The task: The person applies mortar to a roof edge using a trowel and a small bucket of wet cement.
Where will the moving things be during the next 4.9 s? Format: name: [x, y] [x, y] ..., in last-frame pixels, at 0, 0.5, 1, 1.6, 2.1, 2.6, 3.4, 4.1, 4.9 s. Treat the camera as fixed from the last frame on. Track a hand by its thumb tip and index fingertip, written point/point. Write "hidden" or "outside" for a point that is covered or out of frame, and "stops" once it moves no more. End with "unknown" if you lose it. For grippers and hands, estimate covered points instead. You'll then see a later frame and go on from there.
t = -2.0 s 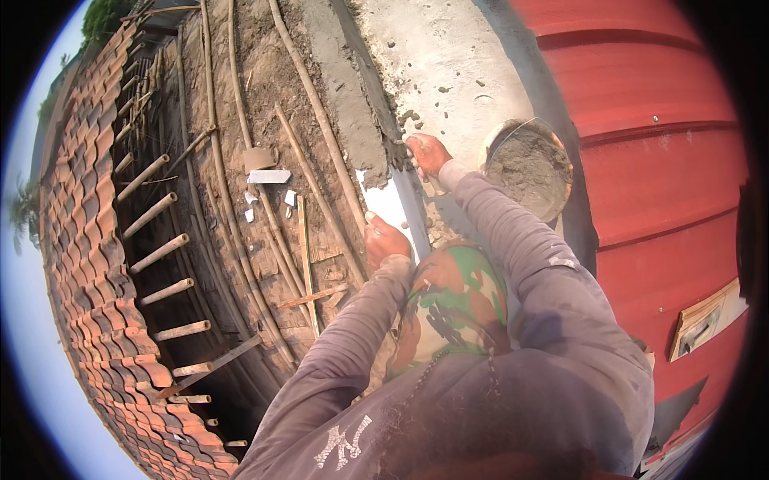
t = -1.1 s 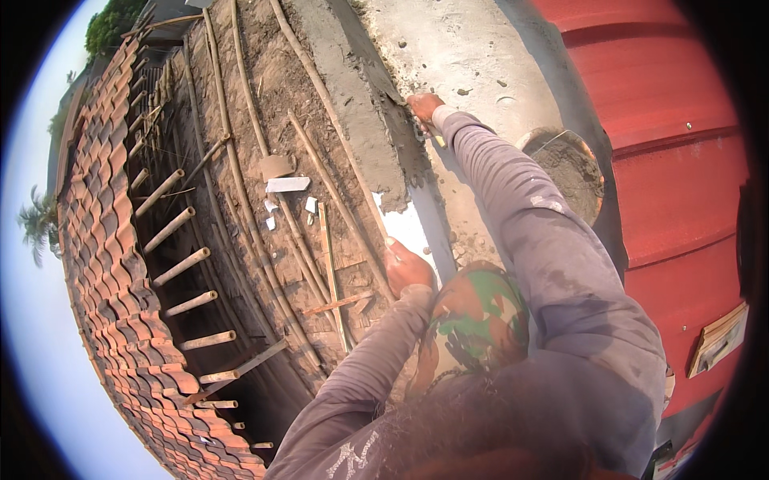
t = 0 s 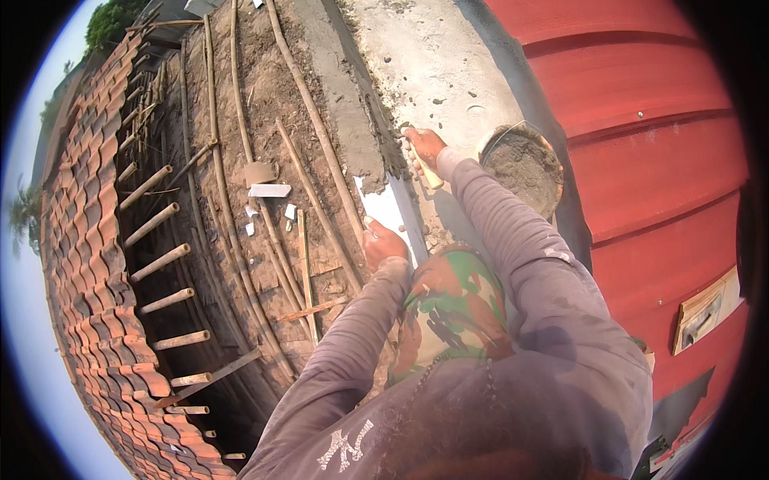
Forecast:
steel trowel with wooden handle: [400, 136] [396, 145] [404, 139] [403, 145] [390, 141] [398, 161] [385, 95] [392, 142] [390, 156]
right hand: [405, 131]/[409, 147] [401, 141]/[405, 155] [412, 134]/[415, 150] [409, 140]/[411, 156] [392, 135]/[396, 151] [403, 158]/[407, 175] [388, 105]/[404, 110] [402, 151]/[417, 150] [405, 162]/[418, 154]

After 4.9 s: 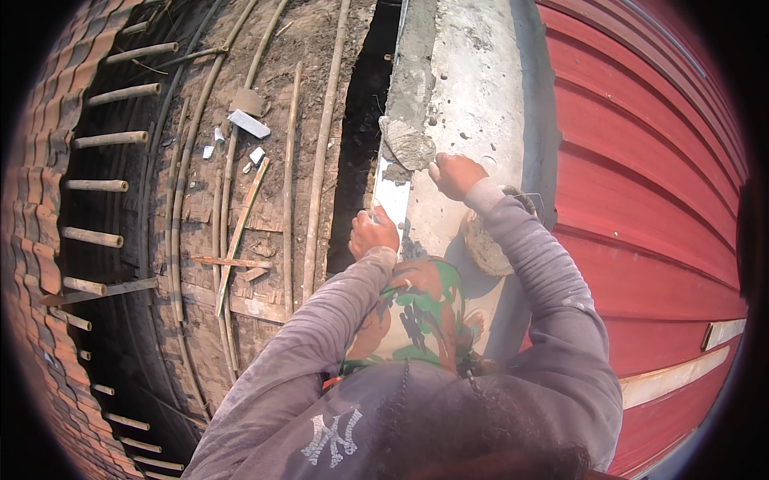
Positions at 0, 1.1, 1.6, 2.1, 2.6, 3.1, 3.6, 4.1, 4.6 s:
steel trowel with wooden handle: [421, 155] [441, 115] [437, 99] [432, 145] [426, 179] [438, 206] [511, 254] [501, 258] [480, 164]
right hand: [433, 168]/[443, 167] [445, 114]/[438, 125] [448, 99]/[438, 111] [443, 149]/[438, 162] [437, 184]/[433, 198] [452, 210]/[445, 225] [511, 263]/[521, 269] [498, 271]/[496, 280] [481, 179]/[465, 179]

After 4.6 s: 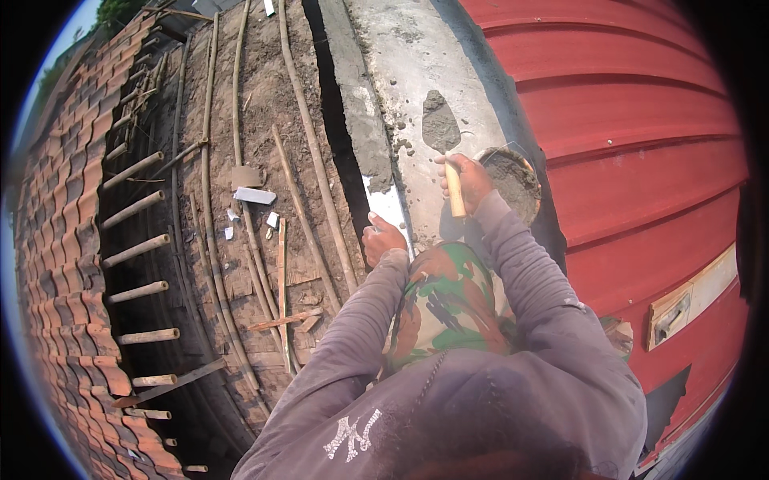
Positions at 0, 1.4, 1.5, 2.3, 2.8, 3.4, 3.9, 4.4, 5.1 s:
steel trowel with wooden handle: [443, 144] [398, 111] [393, 101] [441, 188] [525, 213] [509, 209] [524, 208] [505, 218] [462, 215]
left hand: [372, 215]/[375, 231] [374, 220]/[377, 235] [374, 220]/[377, 235] [374, 213]/[376, 229] [373, 208]/[374, 223] [381, 224]/[376, 241] [376, 227]/[371, 245] [376, 226]/[375, 248] [373, 232]/[368, 248]
right hand: [450, 155]/[438, 163] [408, 123]/[409, 133] [400, 108]/[405, 117] [457, 208]/[463, 197] [542, 234]/[547, 224] [522, 233]/[524, 224] [533, 221]/[538, 214] [510, 230]/[512, 240] [472, 236]/[466, 241]

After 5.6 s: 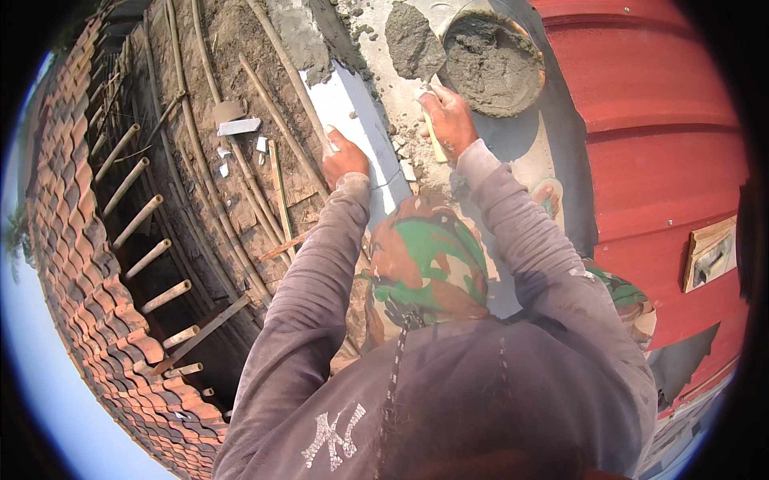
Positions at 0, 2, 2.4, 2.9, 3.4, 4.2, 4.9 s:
steel trowel with wooden handle: [423, 70] [448, 174] [482, 141] [497, 217] [499, 218] [502, 77] [493, 97]
right hand: [422, 95]/[418, 97] [475, 197]/[470, 189] [509, 170]/[502, 157] [523, 235]/[518, 226] [520, 228]/[517, 221] [512, 84]/[522, 87] [501, 114]/[500, 131]

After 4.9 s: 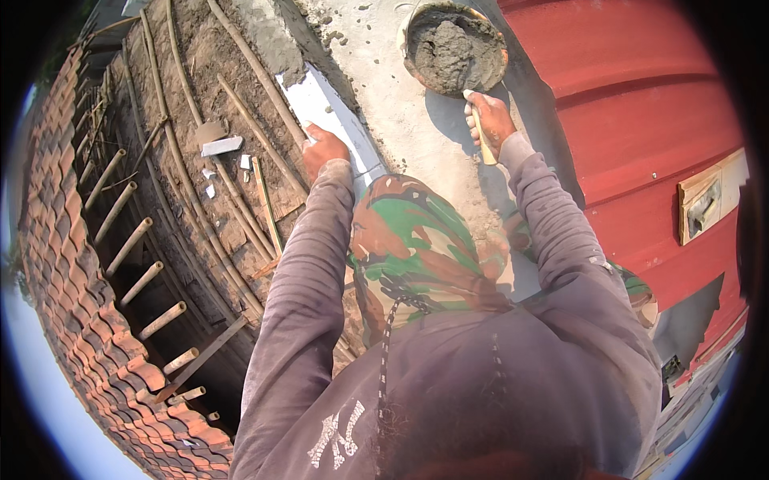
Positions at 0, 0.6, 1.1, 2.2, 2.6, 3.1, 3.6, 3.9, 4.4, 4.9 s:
steel trowel with wooden handle: [458, 79] [376, 149] [406, 173] [365, 89] [379, 123] [377, 139] [412, 144] [480, 60] [462, 71] [388, 104]
right hand: [468, 94]/[469, 111] [383, 173]/[389, 159] [427, 178]/[422, 177] [374, 83]/[377, 97] [389, 118]/[395, 131] [387, 134]/[389, 148] [429, 162]/[437, 167] [486, 70]/[501, 70] [474, 79]/[478, 97] [406, 114]/[394, 126]

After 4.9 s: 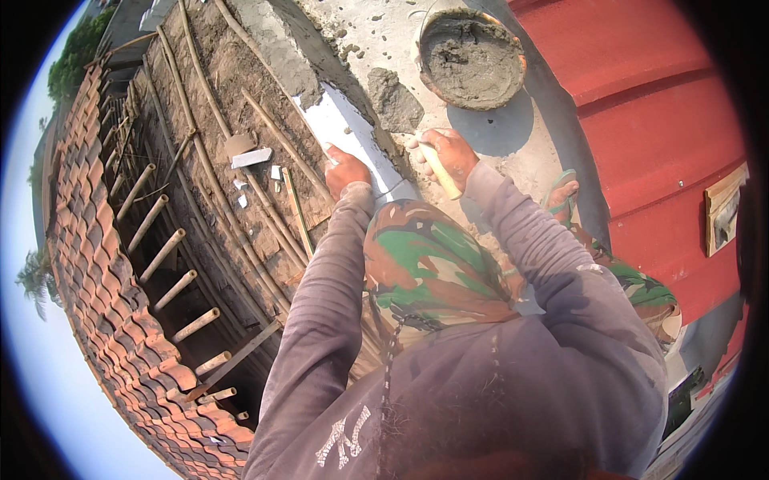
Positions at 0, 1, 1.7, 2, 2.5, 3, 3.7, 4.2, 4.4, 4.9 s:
steel trowel with wooden handle: [406, 122] [389, 127] [504, 57] [475, 76] [462, 90] [409, 120] [393, 159] [460, 129] [499, 67] [483, 84]
right hand: [424, 133]/[414, 144] [402, 122]/[400, 140] [518, 67]/[524, 64] [483, 87]/[494, 101] [463, 113]/[462, 124] [425, 137]/[424, 146] [405, 159]/[409, 175] [472, 155]/[479, 148] [510, 77]/[518, 73] [497, 97]/[504, 112]

